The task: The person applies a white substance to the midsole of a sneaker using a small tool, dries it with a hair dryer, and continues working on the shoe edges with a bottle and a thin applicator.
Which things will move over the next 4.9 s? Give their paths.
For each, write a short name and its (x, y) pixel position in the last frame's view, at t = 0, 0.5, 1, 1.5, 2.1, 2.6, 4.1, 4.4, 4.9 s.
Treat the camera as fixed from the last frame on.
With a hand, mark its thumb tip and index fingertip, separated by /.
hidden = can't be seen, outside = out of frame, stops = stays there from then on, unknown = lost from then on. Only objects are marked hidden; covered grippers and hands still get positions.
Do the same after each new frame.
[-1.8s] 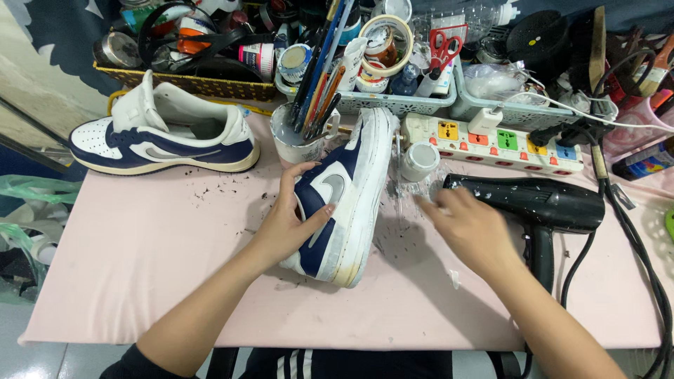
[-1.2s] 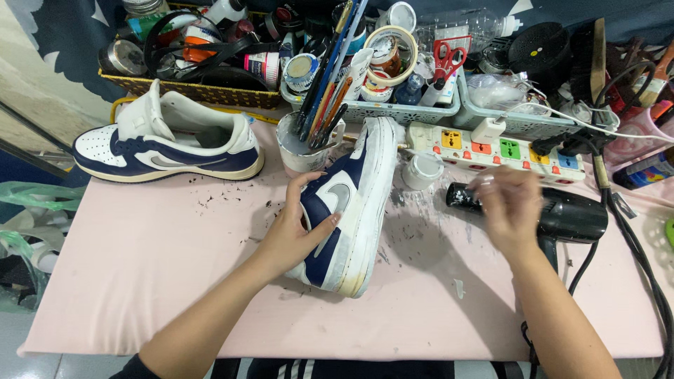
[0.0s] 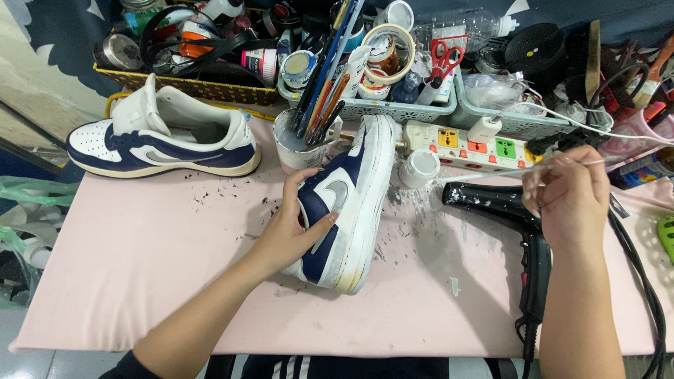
thin clear-handled paintbrush: (521, 172) (500, 231) (442, 268) (406, 339) (413, 340) (418, 316) (440, 270) (429, 278) (387, 346)
right hand: (560, 162)/(563, 171) (533, 224)/(519, 228) (452, 260)/(449, 260) (406, 349)/(416, 343) (407, 342)/(420, 340) (422, 310)/(429, 318) (444, 268)/(441, 261) (428, 276)/(438, 281) (384, 356)/(402, 353)

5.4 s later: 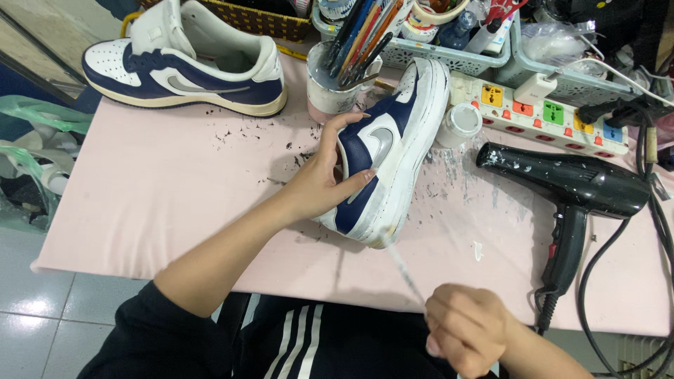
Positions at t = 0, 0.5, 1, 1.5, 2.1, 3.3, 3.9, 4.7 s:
thin clear-handled paintbrush: (424, 306) (476, 248) (486, 230) (468, 271) (465, 252) (566, 135) (574, 100) (508, 247)
left hand: (372, 176)/(358, 114) (372, 175)/(359, 114) (372, 175)/(360, 116) (371, 171)/(356, 115) (368, 175)/(352, 122) (372, 177)/(357, 130) stops
right hand: (422, 322)/(448, 326) (489, 260)/(490, 261) (505, 224)/(499, 214) (468, 268)/(479, 273) (480, 266)/(483, 261) (556, 124)/(561, 123) (580, 87)/(578, 98) (520, 239)/(518, 233)

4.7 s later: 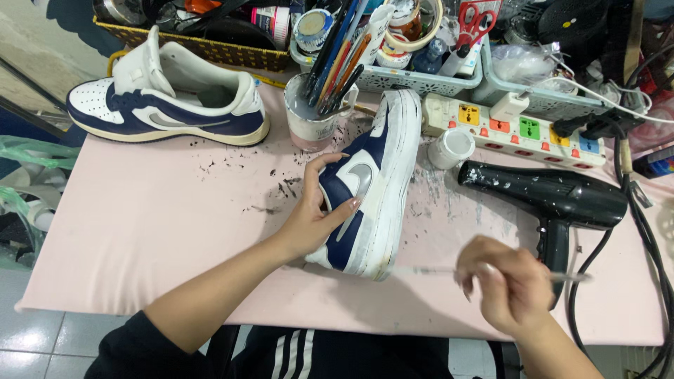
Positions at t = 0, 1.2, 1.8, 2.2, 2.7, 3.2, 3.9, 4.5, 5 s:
navy and white sneaker with white-painted midsole: (368, 187) (365, 190) (366, 190) (366, 189) (364, 191) (365, 187) (418, 129) (394, 132) (393, 135)
thin clear-handled paintbrush: (484, 274) (472, 298) (470, 298) (424, 356) (481, 151) (567, 130) (626, 200) (492, 219) (434, 292)
left hand: (355, 202)/(340, 158) (353, 201)/(337, 156) (354, 202)/(338, 157) (356, 202)/(332, 151) (355, 208)/(354, 185) (350, 198)/(354, 188) (381, 162)/(385, 139) (372, 152)/(375, 133) (372, 153)/(375, 131)
right hand: (495, 266)/(494, 259) (464, 296)/(468, 296) (461, 286)/(467, 296) (435, 359)/(449, 356) (480, 156)/(485, 151) (594, 115)/(592, 127) outside (508, 211)/(506, 210) (438, 293)/(448, 296)

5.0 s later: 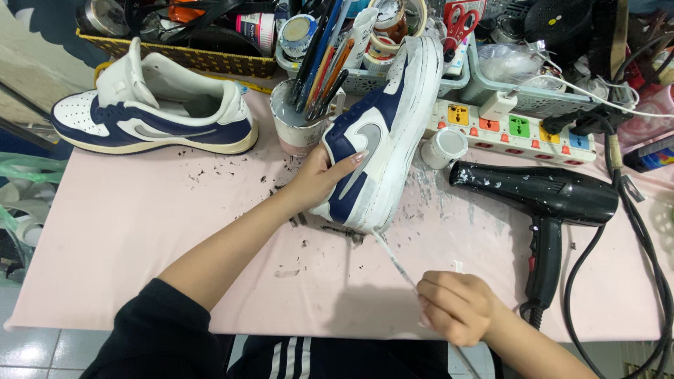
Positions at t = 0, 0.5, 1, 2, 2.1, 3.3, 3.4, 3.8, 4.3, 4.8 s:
navy and white sneaker with white-painted midsole: (379, 139) (379, 137) (380, 138) (380, 139) (380, 139) (381, 140) (380, 139) (379, 140) (380, 144) (387, 155)
thin clear-handled paintbrush: (423, 295) (423, 284) (448, 250) (411, 305) (432, 291) (430, 281) (412, 315) (483, 245) (541, 242) (448, 233)
left hand: (358, 158)/(362, 136) (359, 158)/(361, 135) (359, 158)/(362, 135) (359, 159)/(362, 139) (359, 159)/(362, 139) (360, 159)/(363, 137) (359, 160)/(362, 138) (359, 159)/(364, 139) (363, 151)/(371, 139) (372, 154)/(380, 140)
right hand: (427, 296)/(437, 299) (427, 279)/(436, 284) (464, 246)/(464, 245) (423, 296)/(434, 303) (438, 281)/(444, 289) (430, 276)/(434, 275) (427, 312)/(438, 314) (530, 231)/(512, 244) (590, 242)/(561, 246) (466, 257)/(459, 243)

